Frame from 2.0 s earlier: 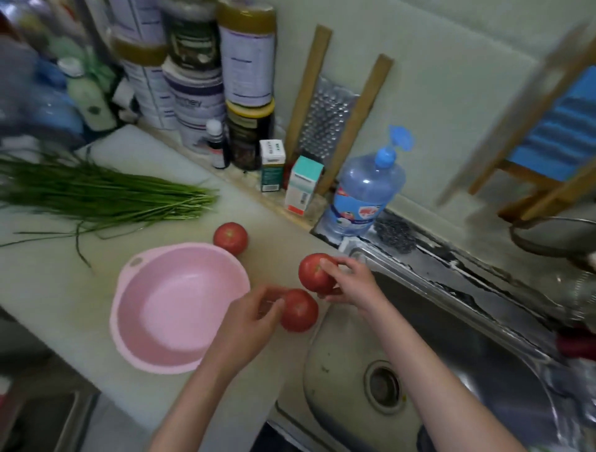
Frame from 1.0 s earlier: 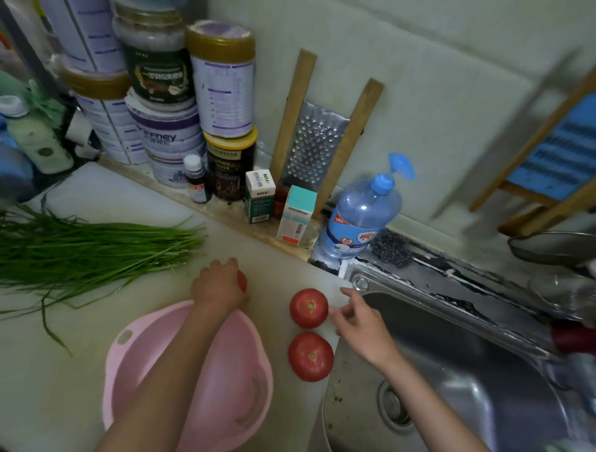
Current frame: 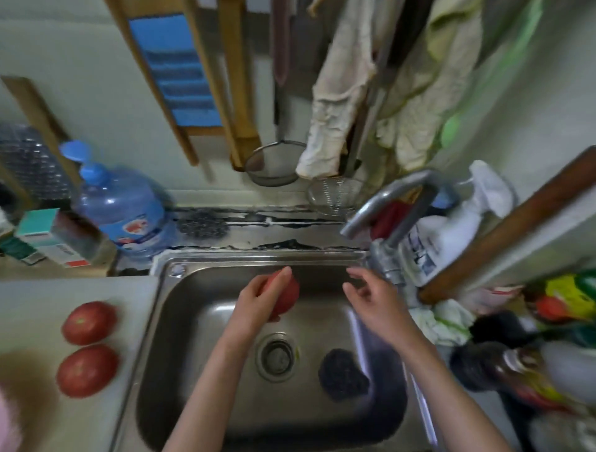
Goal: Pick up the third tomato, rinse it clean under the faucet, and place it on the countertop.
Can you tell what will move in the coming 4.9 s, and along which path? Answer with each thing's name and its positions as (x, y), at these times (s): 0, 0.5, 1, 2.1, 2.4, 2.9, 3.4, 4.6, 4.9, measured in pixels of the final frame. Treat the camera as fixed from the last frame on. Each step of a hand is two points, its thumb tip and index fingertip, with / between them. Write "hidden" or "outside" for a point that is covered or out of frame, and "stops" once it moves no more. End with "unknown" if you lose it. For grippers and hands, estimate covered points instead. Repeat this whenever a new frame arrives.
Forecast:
red tomato: (282, 293) (333, 279) (334, 279) (314, 286) (315, 285) (323, 299) (317, 282) (326, 310) (316, 294)
left hand: (290, 271)/(288, 279) (319, 258)/(342, 283) (320, 259)/(346, 285) (309, 273)/(307, 273) (297, 272)/(319, 273) (312, 267)/(324, 269) (298, 274)/(325, 280) (310, 271)/(330, 277) (311, 273)/(330, 272)
right hand: (344, 284)/(345, 270) (370, 265)/(373, 283) (377, 276)/(381, 293) (315, 258)/(302, 268) (302, 281)/(303, 271) (309, 265)/(307, 268) (302, 274)/(303, 270) (306, 262)/(306, 281) (301, 268)/(296, 280)

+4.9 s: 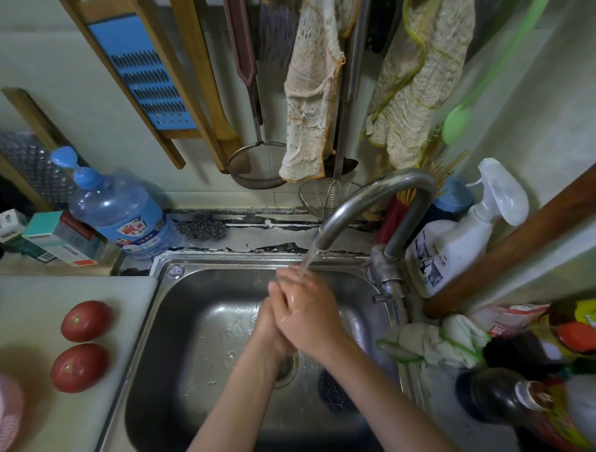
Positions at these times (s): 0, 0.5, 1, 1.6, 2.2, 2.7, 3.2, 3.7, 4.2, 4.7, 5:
red tomato: (290, 308) (298, 308) (296, 301) (299, 299) (296, 313) (290, 316) (281, 339) (179, 342) (14, 340) (42, 346) (43, 348)
metal faucet handle: (385, 296) (385, 296) (385, 296) (385, 296) (384, 282) (389, 290) stops
left hand: (291, 282)/(311, 282) (297, 294)/(316, 306) (287, 271)/(311, 287) (296, 273)/(310, 279) (302, 290)/(303, 288) (309, 332)/(285, 288) (292, 366)/(278, 311) (129, 385)/(138, 356) outside outside outside
right hand: (276, 278)/(276, 290) (293, 265)/(284, 283) (305, 265)/(292, 277) (355, 300)/(343, 303) (350, 278)/(348, 296) (324, 294)/(319, 295) (264, 338)/(278, 323) (151, 367)/(173, 322) outside/(1, 325) (14, 376)/(32, 333) outside

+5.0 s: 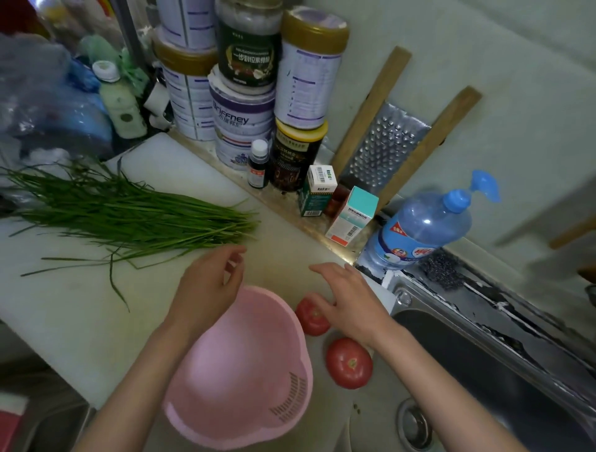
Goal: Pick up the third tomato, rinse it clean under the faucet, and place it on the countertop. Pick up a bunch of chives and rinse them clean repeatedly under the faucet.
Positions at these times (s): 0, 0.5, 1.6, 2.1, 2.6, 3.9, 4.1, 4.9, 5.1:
bunch of green chives: (135, 216) (137, 213) (143, 214) (143, 205) (175, 185) outside outside outside outside
left hand: (239, 265)/(245, 248) (197, 250)/(202, 186) (194, 227)/(203, 205) (183, 213)/(194, 193) (237, 199)/(234, 185) outside outside outside outside
right hand: (306, 289)/(307, 262) (269, 255)/(268, 241) (303, 271)/(299, 257) (293, 301)/(290, 288) (288, 283)/(279, 260) outside outside outside outside

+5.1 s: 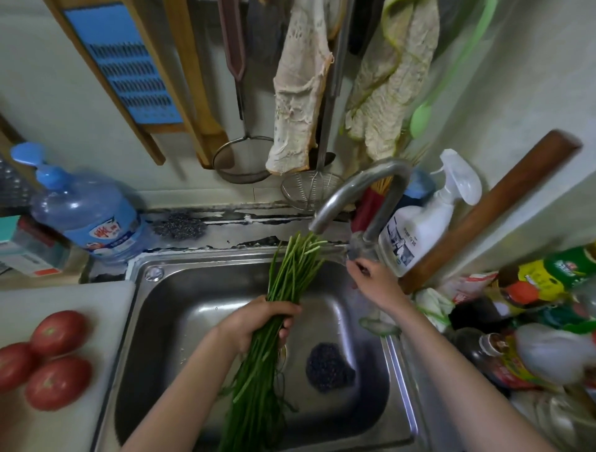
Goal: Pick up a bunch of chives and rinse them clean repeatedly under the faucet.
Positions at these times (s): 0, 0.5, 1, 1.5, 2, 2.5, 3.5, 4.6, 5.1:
bunch of green chives: (264, 343) (283, 338) (254, 351) (229, 357) (223, 361) (226, 359) (237, 355) (227, 362) (225, 360)
metal faucet handle: (361, 264) (369, 275) stops
left hand: (302, 314)/(292, 315) (321, 309)/(309, 313) (294, 331)/(281, 330) (270, 346)/(257, 347) (264, 350)/(252, 352) (268, 340)/(253, 340) (282, 332)/(268, 330) (275, 337)/(262, 341) (271, 331)/(257, 333)
right hand: (346, 261)/(344, 270) (351, 277)/(352, 285) (270, 261)/(273, 260) (258, 273)/(261, 274) (284, 259)/(285, 255) (248, 271)/(246, 272) (299, 236)/(270, 252) (289, 231)/(279, 255) (283, 241)/(259, 263)

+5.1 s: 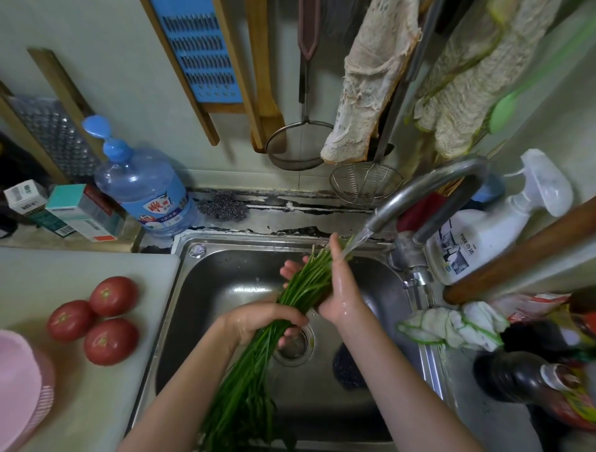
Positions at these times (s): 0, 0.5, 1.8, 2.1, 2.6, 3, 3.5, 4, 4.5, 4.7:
bunch of green chives: (262, 347) (261, 341) (355, 281) (352, 279) (341, 282) (311, 304) (316, 305) (316, 302) (329, 318) (335, 314)
left hand: (309, 325)/(295, 325) (311, 318)/(305, 311) (327, 299)/(329, 282) (371, 282)/(355, 244) (307, 318)/(304, 297) (335, 310)/(316, 239) (315, 265)/(321, 267) (306, 276)/(319, 269) (295, 264)/(327, 269) (306, 264)/(335, 266)
right hand: (329, 234)/(301, 254) (306, 249)/(306, 253) (410, 231)/(416, 237) (387, 234)/(387, 248) (382, 224)/(386, 230) (323, 239)/(331, 245) (304, 272)/(305, 259) (311, 281)/(309, 268) (311, 274)/(313, 271) (313, 267)/(309, 275)

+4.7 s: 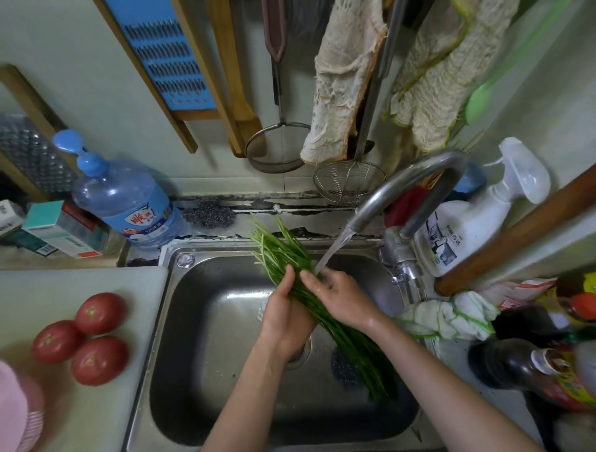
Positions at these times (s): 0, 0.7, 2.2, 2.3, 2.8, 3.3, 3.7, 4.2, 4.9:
bunch of green chives: (326, 315) (331, 328) (340, 310) (342, 304) (339, 307) (319, 319) (285, 289) (271, 294) (270, 291)
left hand: (293, 266)/(323, 267) (293, 251)/(294, 255) (311, 238)/(322, 260) (300, 232)/(322, 254) (248, 287)/(286, 272) (302, 262)/(313, 266) (255, 252)/(259, 265) (240, 265)/(258, 265) (231, 265)/(243, 275)
right hand: (300, 270)/(298, 278) (305, 285)/(297, 302) (332, 326)/(334, 324) (329, 320)/(335, 319) (292, 293)/(302, 293) (291, 314)/(289, 290) (310, 300)/(307, 281) (278, 280)/(279, 277) (296, 279)/(303, 296)

